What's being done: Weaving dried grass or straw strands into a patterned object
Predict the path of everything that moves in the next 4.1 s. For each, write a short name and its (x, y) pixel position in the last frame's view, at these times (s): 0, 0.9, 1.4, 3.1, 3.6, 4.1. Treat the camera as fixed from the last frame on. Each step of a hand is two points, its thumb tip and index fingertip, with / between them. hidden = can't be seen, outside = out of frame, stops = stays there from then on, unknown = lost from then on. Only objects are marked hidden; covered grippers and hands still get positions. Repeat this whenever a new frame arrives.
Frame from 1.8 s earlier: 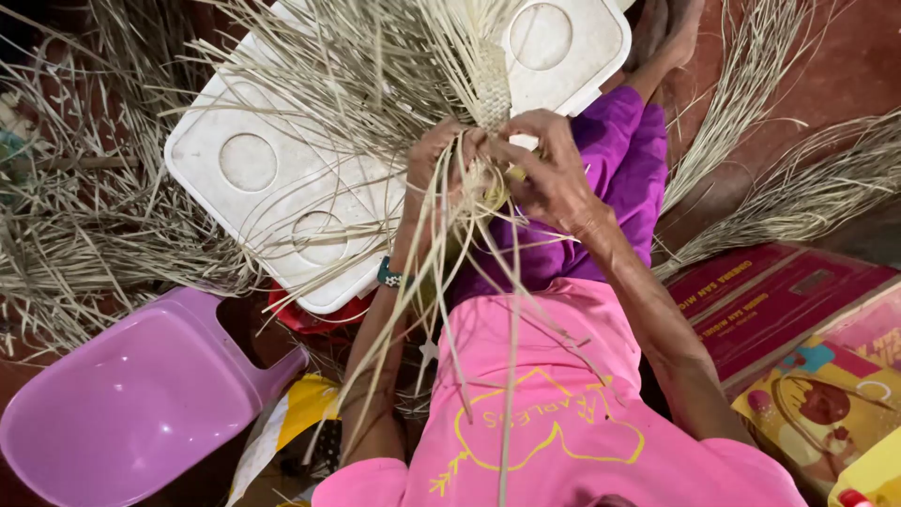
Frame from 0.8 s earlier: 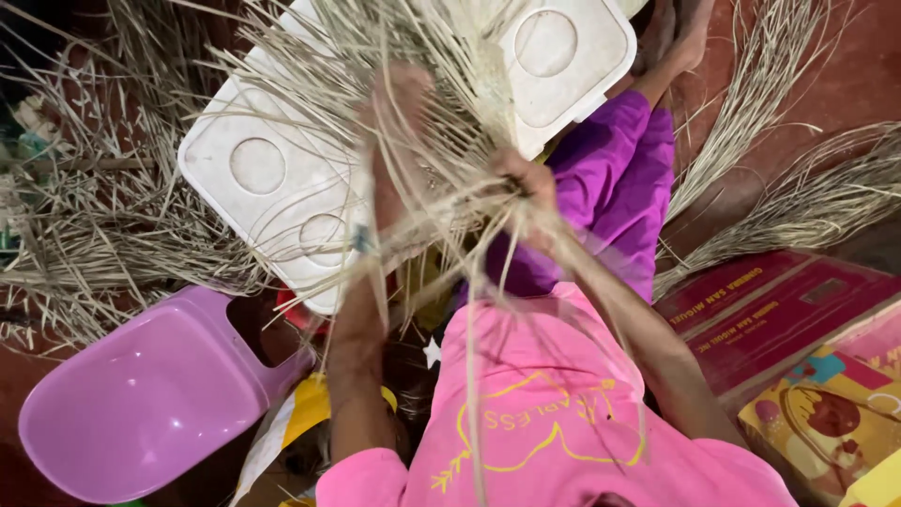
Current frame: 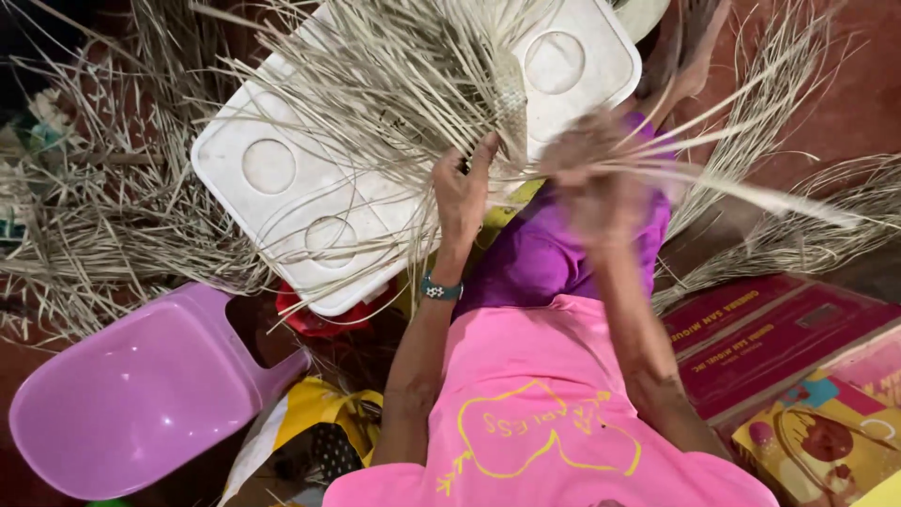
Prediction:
left hand: (491, 140)/(473, 149) (500, 133)/(462, 170) (513, 143)/(488, 174) (468, 123)/(431, 102) (444, 181)/(442, 175) (477, 175)/(484, 176)
right hand: (615, 155)/(599, 127) (510, 132)/(493, 117) (498, 106)/(487, 98) (487, 129)/(471, 123) (493, 127)/(485, 110) (536, 121)/(539, 84)

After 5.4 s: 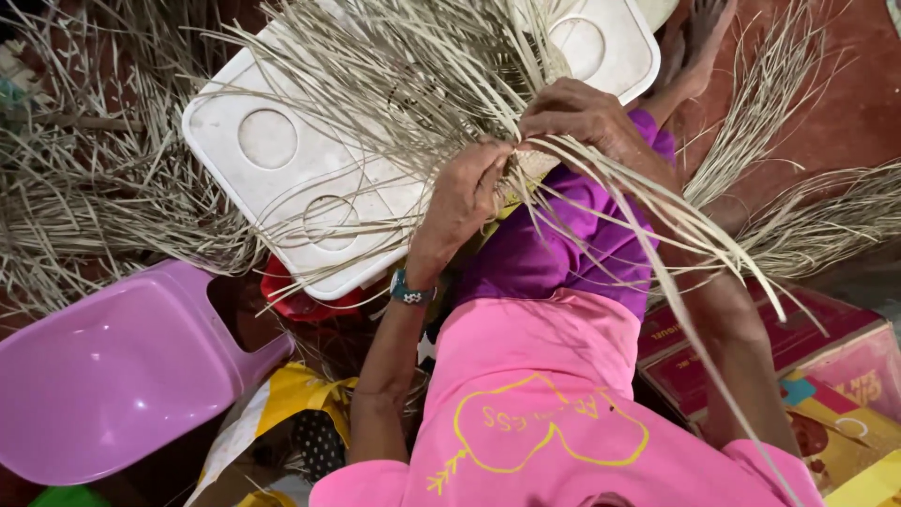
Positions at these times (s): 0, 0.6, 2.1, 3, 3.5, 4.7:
left hand: (506, 162)/(518, 149) (499, 160)/(499, 152) (487, 170)/(498, 169) (490, 163)/(491, 165) (496, 175)/(498, 158) (481, 148)/(495, 150)
right hand: (527, 157)/(511, 130) (520, 144)/(508, 123) (507, 175)/(496, 160) (502, 171)/(496, 153) (501, 153)/(502, 150) (515, 165)/(508, 156)

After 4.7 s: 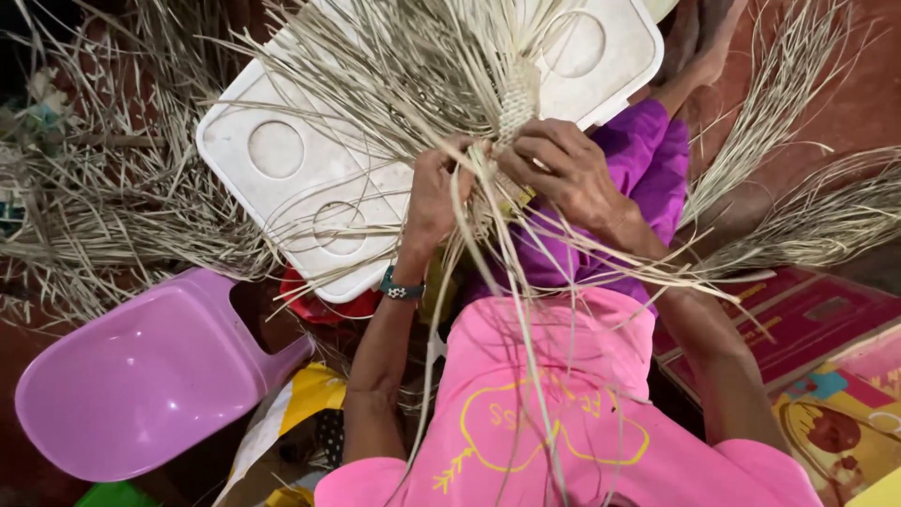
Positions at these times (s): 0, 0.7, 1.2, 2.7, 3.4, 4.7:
left hand: (475, 152)/(489, 153) (474, 128)/(482, 167) (492, 136)/(501, 139) (481, 169)/(497, 131) (482, 151)/(471, 184) (466, 156)/(468, 172)
right hand: (509, 167)/(503, 159) (513, 161)/(500, 151) (529, 160)/(514, 149) (543, 206)/(521, 206) (531, 209)/(512, 203) (482, 246)/(466, 249)

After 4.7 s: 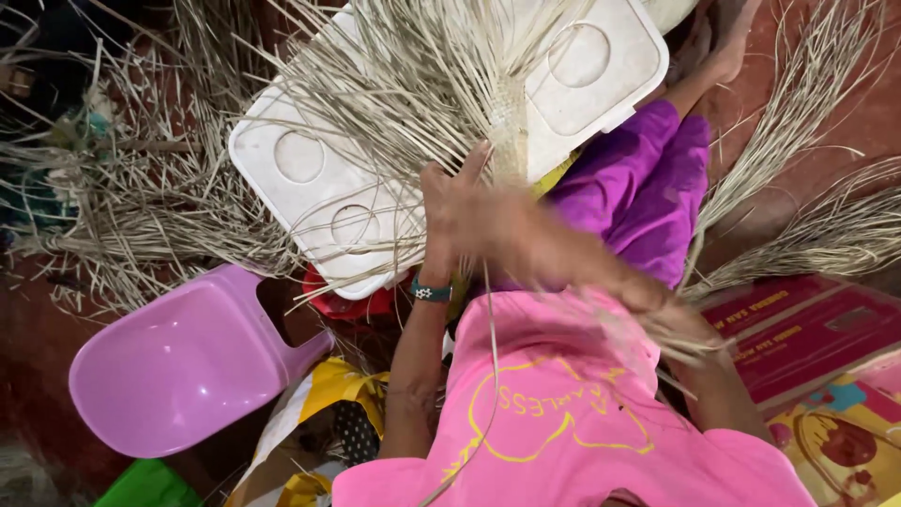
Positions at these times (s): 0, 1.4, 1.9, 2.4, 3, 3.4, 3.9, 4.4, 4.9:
left hand: (469, 160)/(472, 175) (478, 179)/(485, 186) (483, 181)/(488, 184) (491, 182)/(495, 179) (494, 186)/(496, 172) (489, 185)/(509, 186) (489, 185)/(495, 186) (491, 190)/(498, 201) (499, 188)/(500, 180)
right hand: (469, 245)/(458, 247) (522, 165)/(517, 131) (518, 170)/(506, 139) (496, 173)/(492, 164) (507, 172)/(495, 160) (536, 182)/(507, 169) (506, 172)/(499, 163) (509, 191)/(498, 159) (511, 158)/(510, 139)

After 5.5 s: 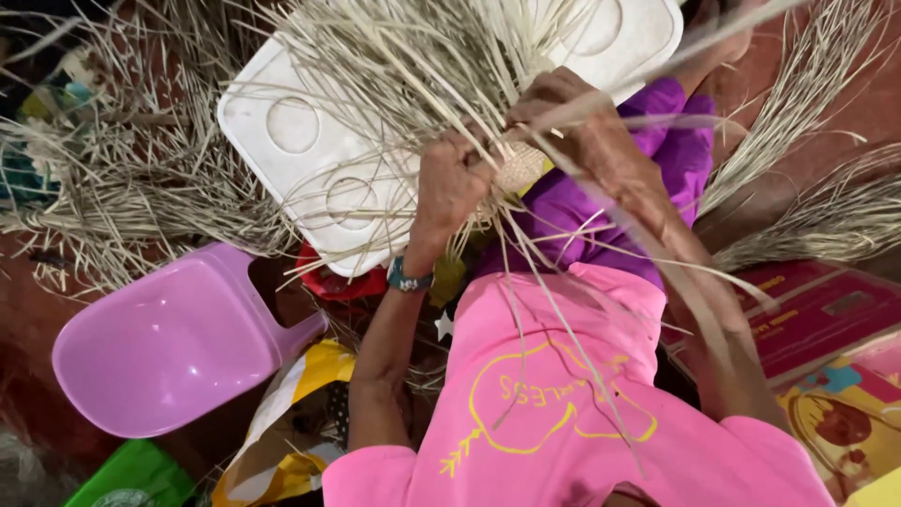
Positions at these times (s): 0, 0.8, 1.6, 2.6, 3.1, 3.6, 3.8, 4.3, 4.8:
partly woven straw piece with loose strands: (504, 99) (499, 103) (500, 97) (505, 84) (501, 83) (508, 88) (501, 83) (487, 83) (489, 84)
left hand: (481, 157)/(492, 154) (478, 159)/(477, 174) (465, 169)/(451, 166) (479, 111)/(481, 124) (474, 119)/(450, 159) (516, 137)/(492, 153) (508, 125)/(481, 147) (491, 133)/(485, 117) (494, 118)/(440, 96)
right hand: (521, 127)/(510, 113) (510, 138)/(508, 129) (502, 117)/(494, 109) (540, 122)/(526, 132) (558, 97)/(533, 112) (553, 86)/(537, 102) (505, 124)/(506, 105) (512, 140)/(485, 108) (495, 122)/(516, 124)

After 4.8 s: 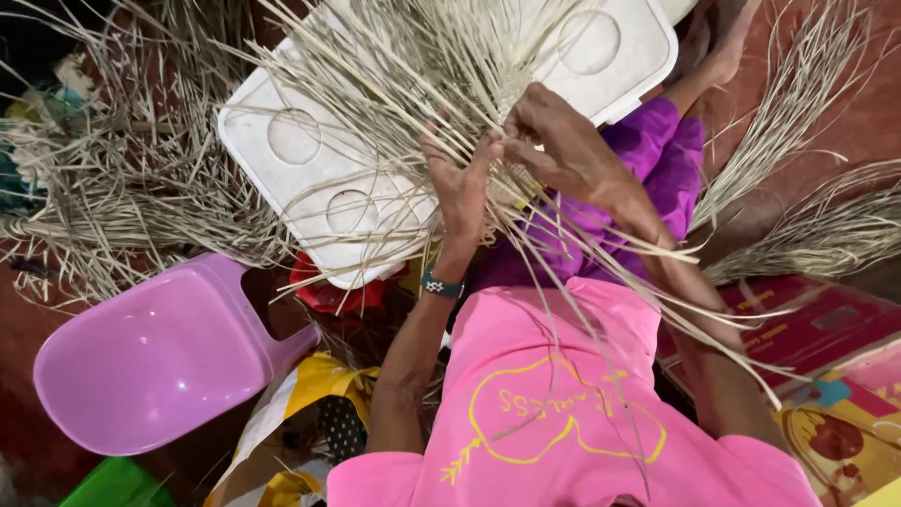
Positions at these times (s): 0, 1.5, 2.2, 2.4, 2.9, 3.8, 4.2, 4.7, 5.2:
partly woven straw piece with loose strands: (493, 101) (495, 112) (504, 124) (501, 121) (498, 124) (503, 120) stops
left hand: (496, 134)/(443, 110) (477, 161)/(477, 178) (491, 180)/(493, 190) (491, 177)/(491, 190) (496, 182)/(500, 185) (502, 184)/(506, 174) (501, 181)/(494, 168) (478, 186)/(481, 195) (475, 175)/(489, 174)
right hand: (499, 140)/(519, 142) (531, 141)/(514, 124) (565, 116)/(569, 61) (537, 149)/(525, 143) (520, 152)/(504, 142) (504, 170)/(494, 156) (509, 174)/(518, 173) (504, 174)/(497, 163) (496, 179)/(484, 167)

